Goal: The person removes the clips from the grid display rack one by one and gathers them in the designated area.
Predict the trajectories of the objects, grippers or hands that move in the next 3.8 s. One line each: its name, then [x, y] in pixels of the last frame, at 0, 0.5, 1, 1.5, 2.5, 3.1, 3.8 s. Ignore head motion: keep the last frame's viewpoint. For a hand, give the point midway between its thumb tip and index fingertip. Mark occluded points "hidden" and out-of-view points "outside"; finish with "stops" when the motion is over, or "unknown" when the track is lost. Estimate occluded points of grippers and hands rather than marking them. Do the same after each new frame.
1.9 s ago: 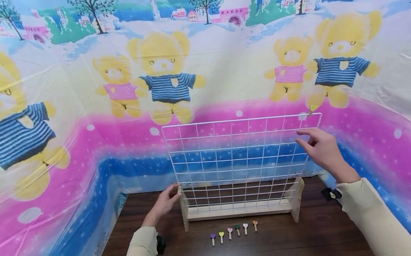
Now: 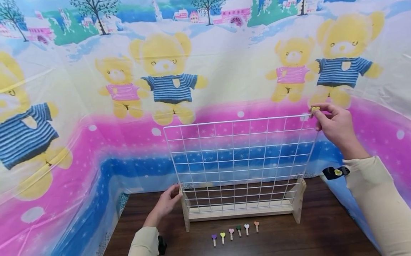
yellow heart wooden clip: [314, 111] [313, 109] [314, 115] [297, 154] [270, 223] [267, 223] [266, 223]
right hand: [302, 110] [303, 109] [302, 115] [287, 152] [262, 217] stops

